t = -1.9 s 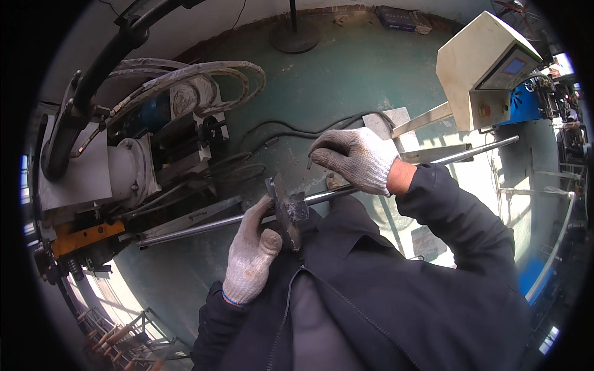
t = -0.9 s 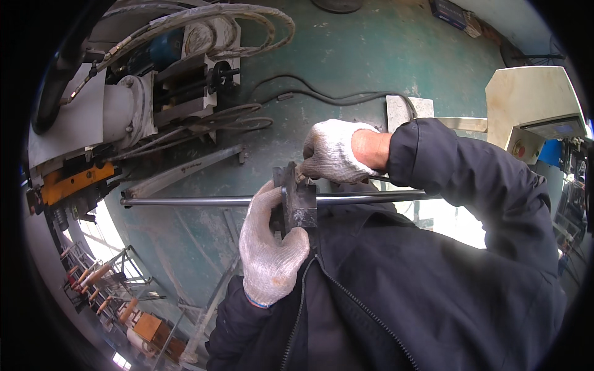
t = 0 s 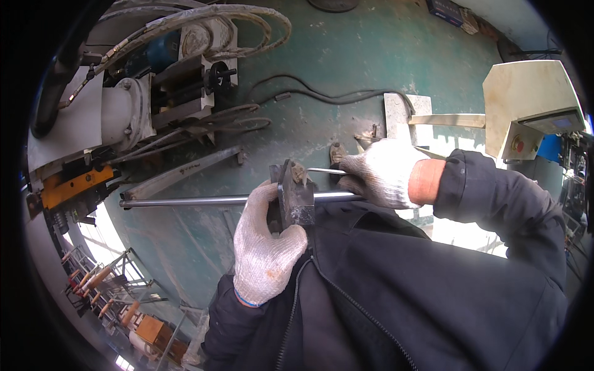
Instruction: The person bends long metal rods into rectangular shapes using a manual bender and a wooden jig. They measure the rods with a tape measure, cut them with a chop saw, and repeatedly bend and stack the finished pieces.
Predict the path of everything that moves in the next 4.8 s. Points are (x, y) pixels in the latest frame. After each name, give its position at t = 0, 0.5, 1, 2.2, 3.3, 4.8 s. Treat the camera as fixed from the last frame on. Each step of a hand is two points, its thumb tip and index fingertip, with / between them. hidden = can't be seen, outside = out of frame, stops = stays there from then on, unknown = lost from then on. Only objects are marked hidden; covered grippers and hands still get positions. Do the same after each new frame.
L-shaped hex key: (325, 171) (326, 169) (327, 167) (318, 161) (312, 161) (313, 160)
right hand: (343, 183)/(349, 173) (352, 181)/(362, 172) (353, 178)/(362, 169) (322, 165)/(330, 156) (304, 162)/(316, 156) (306, 157)/(316, 149)

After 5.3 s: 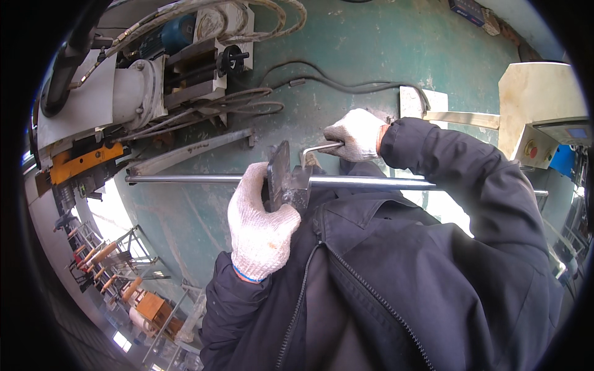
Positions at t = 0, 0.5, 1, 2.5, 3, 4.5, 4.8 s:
L-shaped hex key: (322, 147) (324, 146) (333, 155) (349, 162) (243, 316) hidden hidden
green and black tape measure: hidden hidden hidden hidden hidden (91, 204) (113, 234)
left hand: (290, 202)/(283, 178) (292, 205)/(287, 188) (289, 205)/(282, 174) (301, 191)/(284, 161) (211, 219)/(212, 208) (134, 258)/(137, 255) (133, 261)/(136, 259)
right hand: (325, 149)/(336, 141) (337, 156)/(345, 145) (361, 170)/(386, 170) (388, 125)/(369, 112) (193, 255)/(187, 235) (93, 202)/(87, 197) (112, 232)/(111, 229)

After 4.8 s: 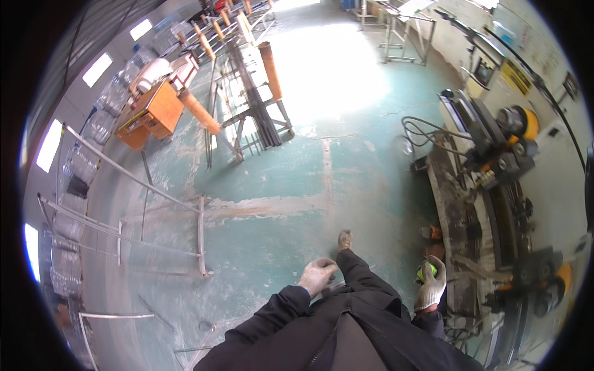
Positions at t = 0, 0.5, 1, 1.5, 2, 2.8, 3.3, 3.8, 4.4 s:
green and black tape measure: (427, 273) (281, 163) (219, 141) (186, 130) (222, 121) stops
U-shaped bent metal rod: hidden hidden (211, 155) (211, 155) (211, 155) (211, 155) (211, 155) (191, 127) (192, 129)
left hand: (334, 266)/(335, 267) (243, 197)/(254, 200) (190, 167)/(202, 159) (174, 153)/(183, 157) (167, 148)/(170, 152) (167, 132)/(169, 135) (165, 137)/(167, 141) (158, 139)/(160, 143) (159, 138)/(161, 142)
right hand: (428, 264)/(431, 258) (285, 176)/(280, 162) (191, 163)/(184, 155) (190, 138)/(193, 130) (225, 126)/(226, 123) (223, 129)/(228, 125) (212, 139)/(217, 138) (222, 118)/(230, 124) (226, 119)/(228, 124)

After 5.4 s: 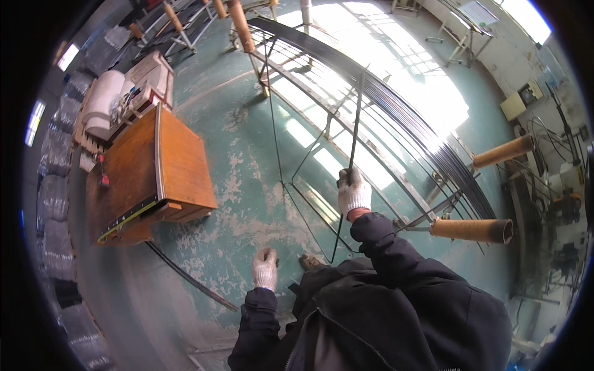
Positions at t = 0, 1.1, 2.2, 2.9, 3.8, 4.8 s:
U-shaped bent metal rod: (304, 221) (337, 213) (379, 167) (374, 195) (353, 196) (339, 132)
U-shaped bent metal rod: (321, 216) (345, 205) (371, 174) (369, 196) (353, 196) (339, 132)
left hand: (272, 251)/(271, 250) (298, 144)/(293, 145) (293, 105)/(290, 111) (276, 125)/(273, 127) (277, 139)/(275, 138) (287, 70)/(285, 70)
right hand: (343, 172)/(344, 175) (450, 200)/(452, 202) (443, 248)/(443, 247) (442, 244)/(442, 245) (440, 257)/(439, 258) (436, 191)/(436, 195)

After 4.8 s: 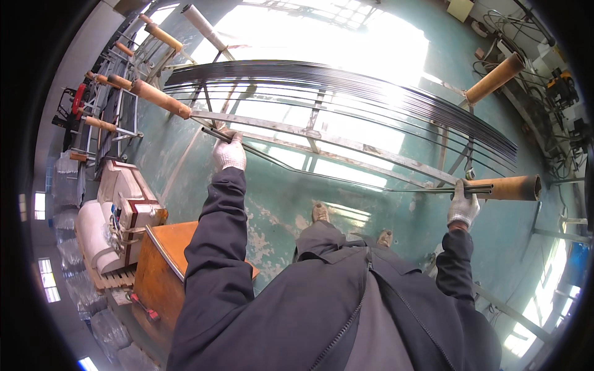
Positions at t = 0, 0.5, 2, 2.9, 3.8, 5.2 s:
U-shaped bent metal rod: (339, 180) (327, 163) (210, 268) (190, 253) (182, 242) (171, 254)
U-shaped bent metal rod: (339, 178) (327, 161) (276, 215) hidden hidden hidden
red cordless power tool: (146, 308) (146, 308) (146, 308) (146, 308) (140, 308) (156, 321)
left hand: (240, 134)/(237, 135) (243, 123)/(241, 125) (161, 267)/(164, 270) (196, 337)/(199, 337) (146, 307)/(144, 314) (193, 293)/(194, 295)
right hand: (460, 182)/(461, 183) (449, 173)/(455, 184) outside (143, 180)/(150, 178) (137, 211)/(141, 207) (138, 221)/(141, 217)

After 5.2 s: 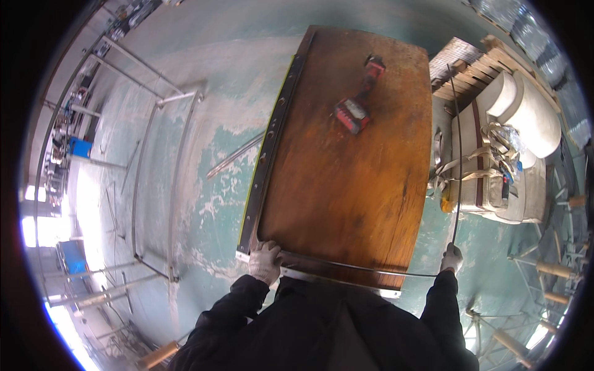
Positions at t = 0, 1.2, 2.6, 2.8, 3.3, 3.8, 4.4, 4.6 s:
U-shaped bent metal rod: (353, 267) (345, 273) (338, 273) (345, 277) (341, 275) (347, 269) (349, 260) (349, 261)
left hand: (281, 257)/(280, 252) (294, 276)/(286, 261) (285, 270)/(276, 253) (280, 269)/(276, 255) (283, 270)/(278, 258) (282, 279)/(283, 272) (264, 265)/(265, 262) (283, 271)/(282, 265)
right hand: (451, 243)/(448, 247) (447, 256)/(447, 257) (430, 281)/(434, 277) (423, 282)/(421, 282) (413, 278)/(407, 283) (425, 275)/(420, 276) (432, 266)/(425, 266) (430, 267)/(423, 267)

